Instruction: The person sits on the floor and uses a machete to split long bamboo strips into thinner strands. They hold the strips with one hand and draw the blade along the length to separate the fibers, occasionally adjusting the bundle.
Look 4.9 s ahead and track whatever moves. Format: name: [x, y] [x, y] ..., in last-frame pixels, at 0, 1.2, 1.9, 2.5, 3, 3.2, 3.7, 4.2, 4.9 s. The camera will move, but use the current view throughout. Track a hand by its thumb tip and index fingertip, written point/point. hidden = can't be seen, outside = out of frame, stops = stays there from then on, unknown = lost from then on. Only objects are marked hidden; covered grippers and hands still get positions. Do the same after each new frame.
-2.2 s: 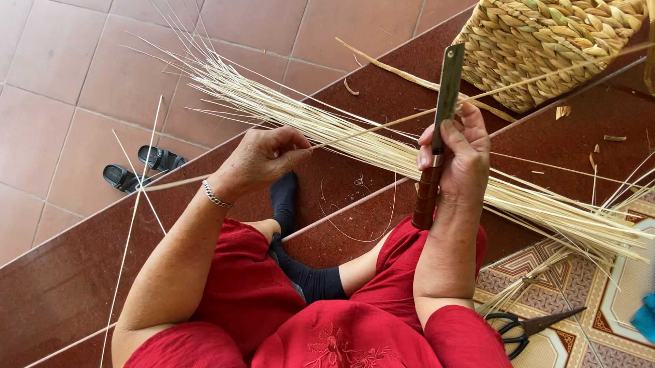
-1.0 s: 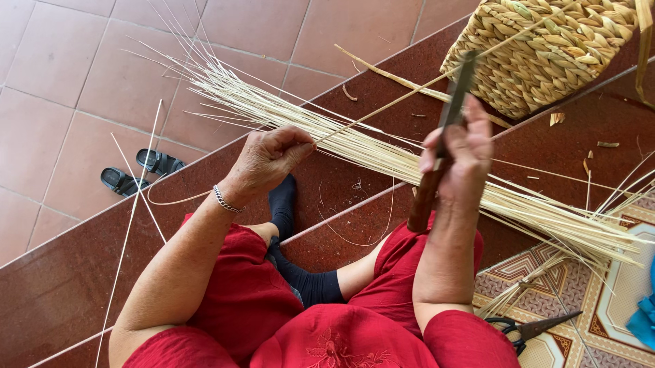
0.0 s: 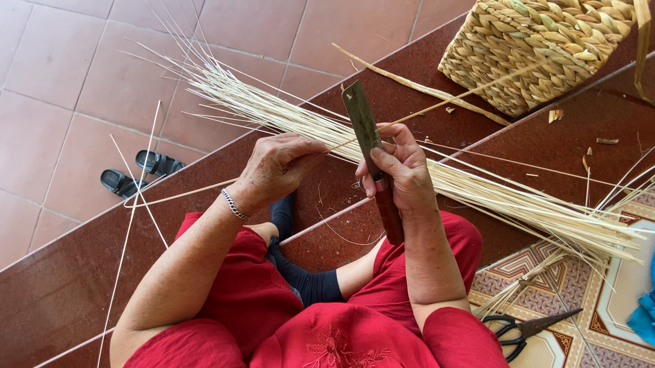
machete with wooden handle: [374, 164] [387, 160] [458, 151] [506, 147] [456, 136] [450, 137] [434, 132] [429, 131] [428, 96]
thin bamboo strip: [333, 148] [316, 155] [306, 149] [179, 191] hidden hidden hidden hidden [170, 186]
left hand: [318, 158]/[324, 149] [333, 154]/[340, 143] [310, 151]/[317, 142] [260, 101]/[262, 99] unknown
right hand: [376, 149]/[374, 130] [389, 146]/[391, 130] [467, 135]/[474, 116] [533, 127]/[534, 107] [465, 101]/[463, 92] [454, 102]/[452, 88] [432, 102]/[430, 85] [423, 95]/[421, 77] [424, 80]/[421, 66]

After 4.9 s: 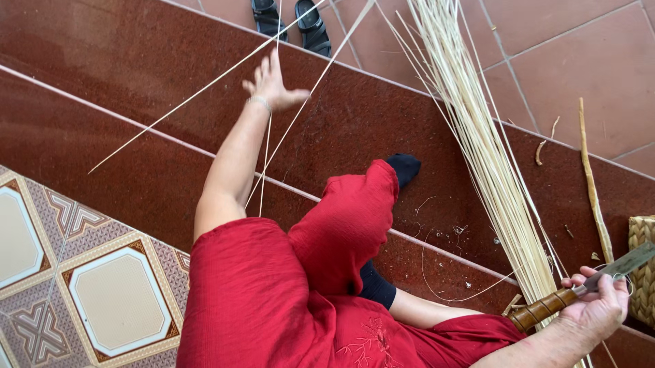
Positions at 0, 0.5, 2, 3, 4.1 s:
machete with wooden handle: [583, 289] [564, 309] outside outside outside
thin bamboo strip: [312, 92] [312, 92] [317, 228] hidden hidden
thin bamboo strip: [205, 89] [205, 89] [308, 213] hidden hidden
thin bamboo strip: [270, 128] [270, 128] [302, 234] hidden hidden
long bamboo strip: hidden hidden hidden [557, 348] outside
left hand: [308, 97]/[274, 43] [280, 146]/[247, 94] [197, 337]/[200, 329] [514, 272]/[517, 271] outside
right hand: [600, 281]/[610, 267] [586, 296]/[590, 284] [635, 366]/[633, 348] outside outside

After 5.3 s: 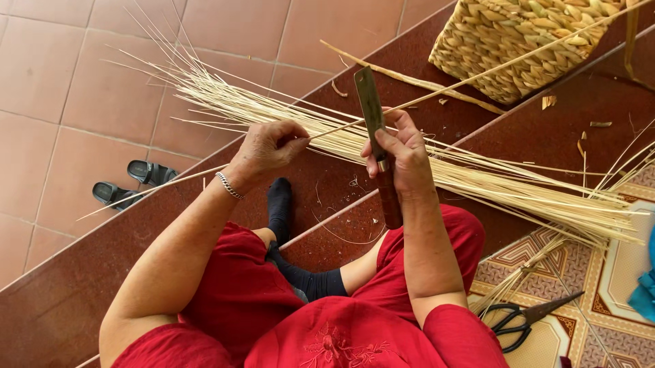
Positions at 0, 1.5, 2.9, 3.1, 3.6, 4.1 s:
machete with wooden handle: [379, 148] [360, 162] [392, 150] [367, 157] [392, 150] [386, 152]
long bamboo strip: [394, 108] [376, 129] [344, 132] [357, 133] [336, 136] [334, 138]
left hand: [306, 141]/[307, 137] [319, 147]/[320, 143] [281, 147]/[282, 143] [308, 152]/[311, 147] [297, 149]/[299, 143] [300, 148]/[303, 142]
right hand: [375, 132]/[374, 117] [362, 144]/[361, 132] [393, 132]/[397, 125] [370, 141]/[372, 133] [395, 133]/[398, 126] [388, 134]/[390, 125]

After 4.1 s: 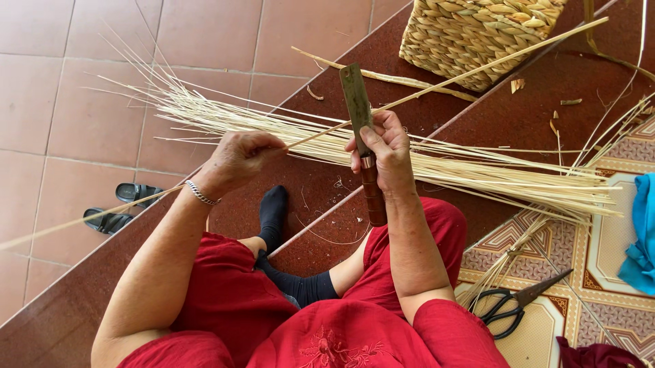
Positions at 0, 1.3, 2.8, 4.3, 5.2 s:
machete with wooden handle: [364, 145] [384, 139] [419, 135] [354, 172] [341, 186]
long bamboo strip: [312, 137] [256, 144] [242, 138] [201, 176] [185, 173]
left hand: [280, 151]/[283, 144] [258, 145]/[258, 139] [250, 139]/[253, 134] [307, 138]/[306, 135] [311, 150]/[313, 147]
right hand: [364, 127]/[366, 118] [387, 120]/[389, 108] [436, 109]/[429, 92] [363, 133]/[341, 117] [354, 171]/[320, 141]

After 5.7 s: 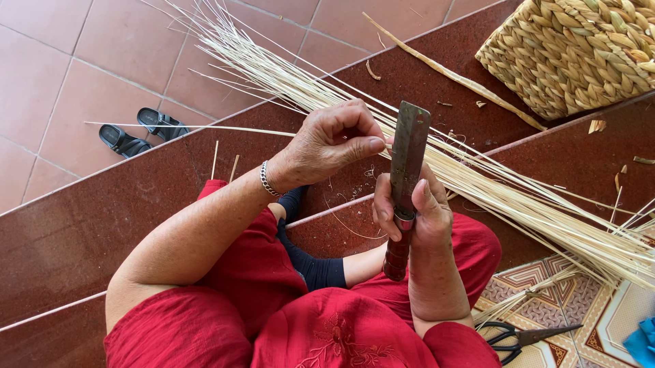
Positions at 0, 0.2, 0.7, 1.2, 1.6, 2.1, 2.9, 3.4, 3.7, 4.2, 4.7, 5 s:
long bamboo strip: [242, 129] [241, 130] [241, 130] [243, 137] [242, 143] [242, 140] [243, 158] [239, 139] [241, 147] [238, 144] [239, 137] [238, 137]
left hand: [380, 146]/[378, 144] [379, 145]/[378, 143] [380, 148]/[377, 146] [381, 153]/[374, 151] [381, 156]/[378, 156] [381, 160]/[374, 157] [383, 160]/[376, 159] [379, 151]/[373, 148] [375, 144]/[376, 143] [377, 156]/[377, 154] [382, 165]/[374, 160] [382, 164]/[372, 159]
right hand: [428, 183]/[390, 139] [428, 181]/[390, 139] [426, 184]/[391, 144] [425, 185]/[390, 148] [427, 190]/[390, 150] [422, 193]/[388, 154] [423, 189]/[388, 153] [432, 173]/[385, 141] [428, 171]/[387, 137] [426, 189]/[385, 149] [422, 196]/[388, 155] [421, 194]/[388, 155]

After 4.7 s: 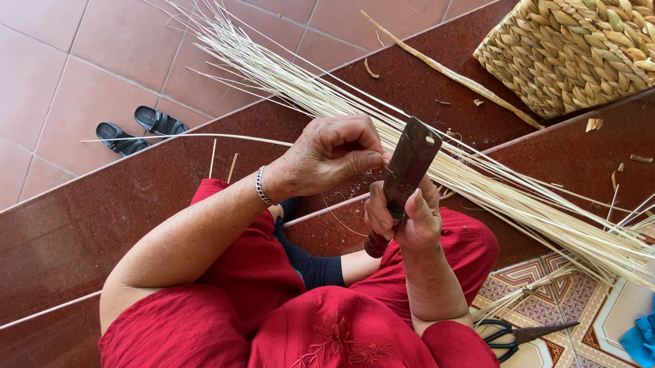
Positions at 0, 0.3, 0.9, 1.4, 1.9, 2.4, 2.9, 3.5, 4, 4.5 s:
machete with wooden handle: [400, 188] [398, 188] [397, 187] [400, 187] [401, 185] [402, 182] [400, 181] [405, 177] [431, 173] [420, 180]
long bamboo strip: [237, 136] [237, 136] [238, 128] [240, 127] [237, 131] [242, 134] [242, 141] [252, 140] [237, 148] [250, 142]
left hand: [381, 164]/[373, 159] [381, 163]/[371, 158] [379, 166]/[369, 158] [377, 164]/[362, 158] [378, 164]/[356, 157] [367, 160]/[351, 154] [374, 162]/[350, 159] [376, 163]/[369, 157] [372, 152]/[372, 151] [370, 153]/[368, 149]
right hand: [421, 195]/[387, 154] [420, 193]/[387, 154] [421, 189]/[388, 157] [426, 187]/[386, 150] [426, 179]/[385, 157] [427, 179]/[378, 150] [426, 174]/[376, 155] [429, 165]/[384, 155] [460, 165]/[400, 139] [452, 166]/[393, 140]

